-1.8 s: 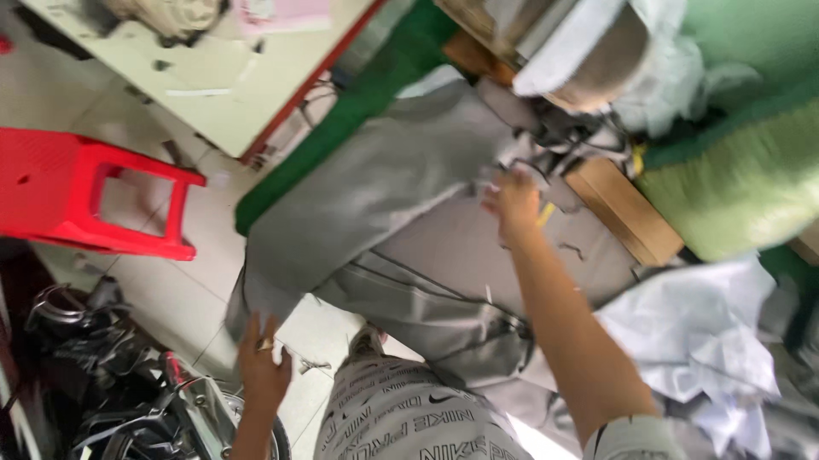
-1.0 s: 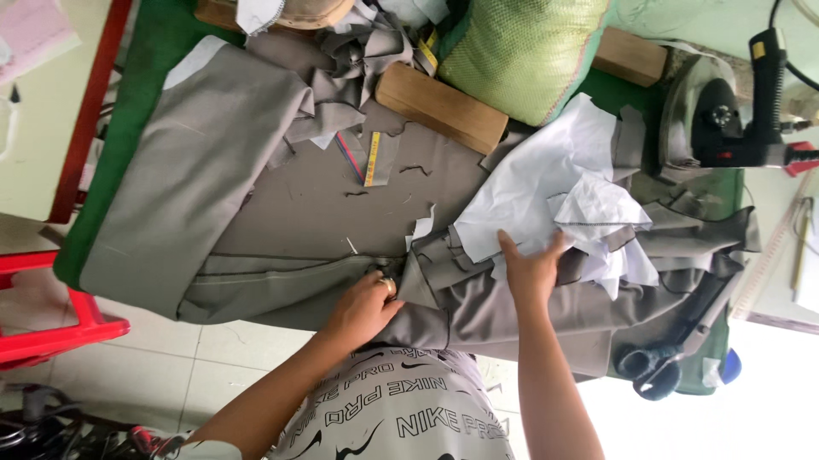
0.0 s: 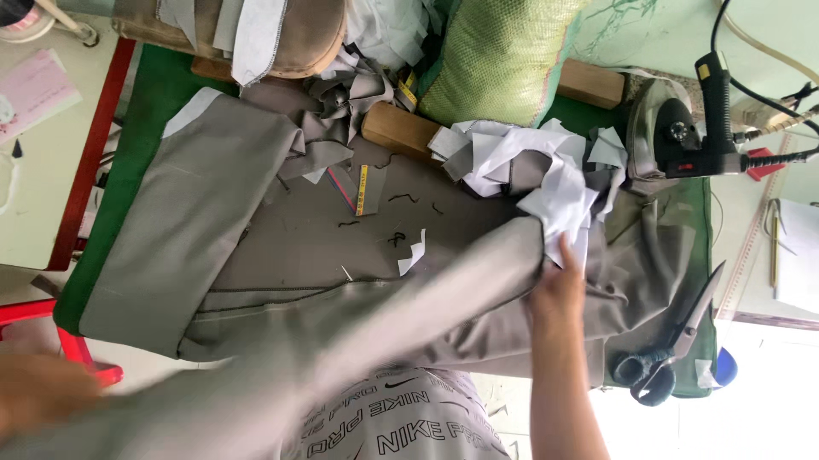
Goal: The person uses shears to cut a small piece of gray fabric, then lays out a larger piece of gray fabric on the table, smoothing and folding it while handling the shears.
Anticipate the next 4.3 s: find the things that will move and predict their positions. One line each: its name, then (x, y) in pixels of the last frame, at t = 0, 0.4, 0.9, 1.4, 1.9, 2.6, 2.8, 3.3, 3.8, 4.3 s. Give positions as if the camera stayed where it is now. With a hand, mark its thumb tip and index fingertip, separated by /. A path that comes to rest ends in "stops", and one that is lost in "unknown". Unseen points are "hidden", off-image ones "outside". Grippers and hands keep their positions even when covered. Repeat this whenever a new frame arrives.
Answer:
large dark-handled shears: (674, 348) (674, 348) (674, 348) hidden hidden hidden hidden (682, 326) (688, 355) (530, 335)
gray trouser fabric panel: (346, 326) (316, 286) (369, 288) (345, 288) (263, 230) (305, 350) (304, 337) (388, 307) (410, 310) (364, 323)
left hand: (115, 416)/(111, 412) (9, 342)/(18, 343) (271, 309)/(264, 281) (62, 368)/(53, 325) outside unknown
right hand: (563, 241)/(545, 235) (561, 257)/(568, 250) (498, 281)/(493, 268) (594, 235)/(619, 250) (562, 210)/(566, 227) (531, 314)/(539, 295) (507, 312)/(510, 298) (679, 299)/(706, 312) (699, 334)/(697, 316) (495, 326)/(518, 333)

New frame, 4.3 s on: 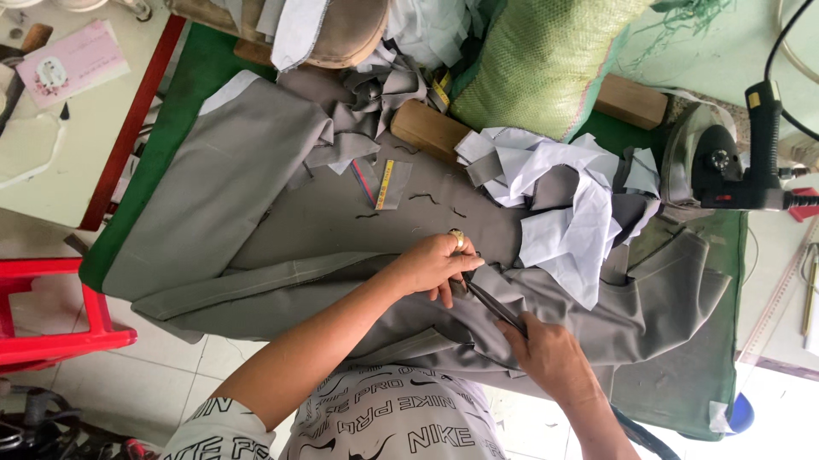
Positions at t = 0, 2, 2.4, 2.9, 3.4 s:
gray trouser fabric panel: (371, 313) (374, 248) (315, 235) (356, 266) (341, 258)
left hand: (482, 267)/(472, 271) (72, 335)/(69, 340) outside (139, 371)/(139, 372) (304, 342)/(288, 314)
right hand: (502, 334)/(526, 345) (565, 220)/(585, 146) (569, 190)/(588, 177) (521, 208)/(523, 210) (452, 225)/(450, 245)

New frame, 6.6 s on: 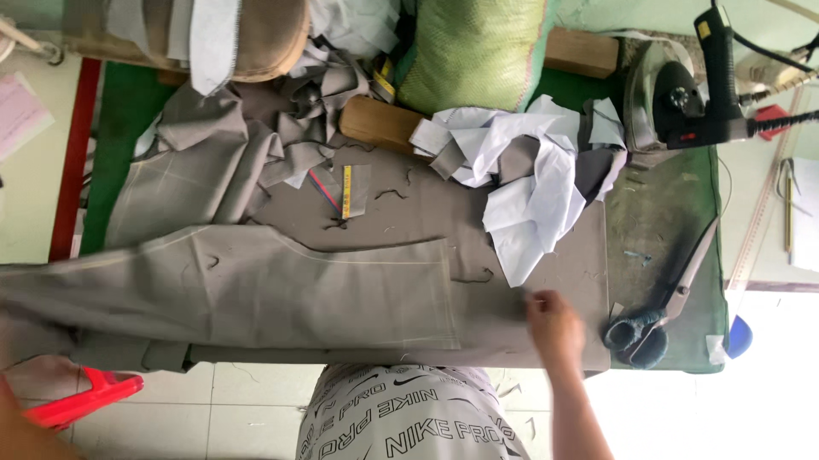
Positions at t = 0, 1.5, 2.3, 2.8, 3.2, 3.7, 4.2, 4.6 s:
large dark-handled shears: (668, 307) (536, 404) (621, 279) stops
gray trouser panel with chalk lines: (243, 291) (257, 294) (276, 298) (366, 280) (26, 266) (178, 239) (168, 233) (168, 233)
left hand: (47, 303)/(64, 305) (384, 286)/(384, 286) (266, 326)/(256, 345) (95, 337)/(103, 311) unknown
right hand: (535, 303)/(541, 306) (524, 408)/(525, 394) (481, 358)/(479, 342) unknown

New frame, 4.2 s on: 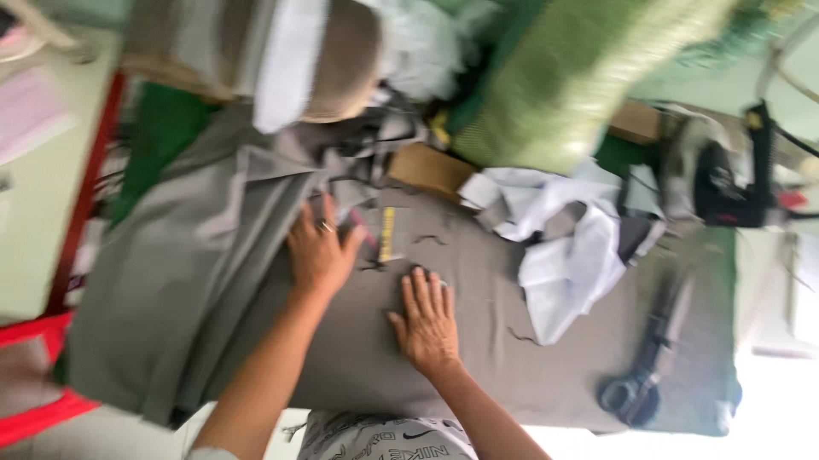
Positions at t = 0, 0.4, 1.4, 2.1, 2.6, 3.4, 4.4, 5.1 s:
bunch of white fabric pieces: (563, 236) (576, 237) (572, 280) (627, 281) stops
curved gray fabric strip: hidden hidden hidden (389, 281) (330, 311) (326, 310) (374, 362) (365, 370)
curved gray strip with white backing: hidden hidden (465, 354) (465, 354) (543, 291) (348, 368) (378, 341) (375, 345)
long gray fabric strip: hidden hidden hidden (482, 267) (482, 267) (482, 267) (482, 267) (455, 275)
gray scrap with yellow and pink edging: (384, 234) (406, 235) (498, 328) (550, 374) stops
left hand: (362, 239)/(331, 203) (396, 254)/(391, 232) (469, 296)/(463, 270) (346, 320)/(337, 291) (275, 353)/(259, 337) (271, 384)/(270, 389) (324, 385)/(315, 371) (346, 342)/(341, 327)
right hand: (393, 324)/(408, 287) (553, 284)/(615, 274) (511, 329)/(561, 293) (543, 343)/(560, 310) (518, 313)/(527, 302) (422, 373)/(423, 354) (433, 364)/(442, 341) (501, 302)/(498, 283)

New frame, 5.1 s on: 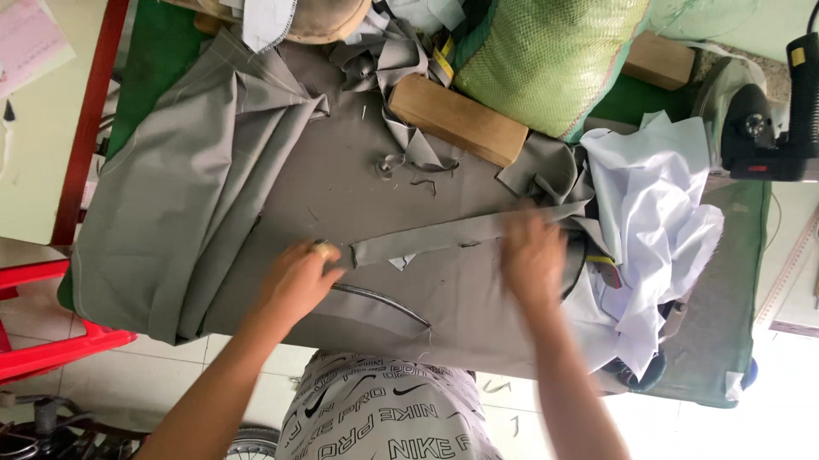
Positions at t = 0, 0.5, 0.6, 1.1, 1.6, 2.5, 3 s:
long gray fabric strip: (461, 231) (477, 264) (471, 272) (413, 298) (304, 273) (80, 244) (303, 255)
left hand: (342, 283)/(337, 268) (441, 296)/(417, 287) (413, 295)/(381, 291) (267, 294)/(260, 299) (176, 259)/(176, 218) outside (136, 228)/(108, 224)
right hand: (504, 254)/(501, 233) (491, 283)/(497, 283) (506, 295)/(503, 281) (506, 315)/(515, 313) (467, 306)/(483, 316) (319, 390)/(320, 385) (446, 311)/(470, 301)

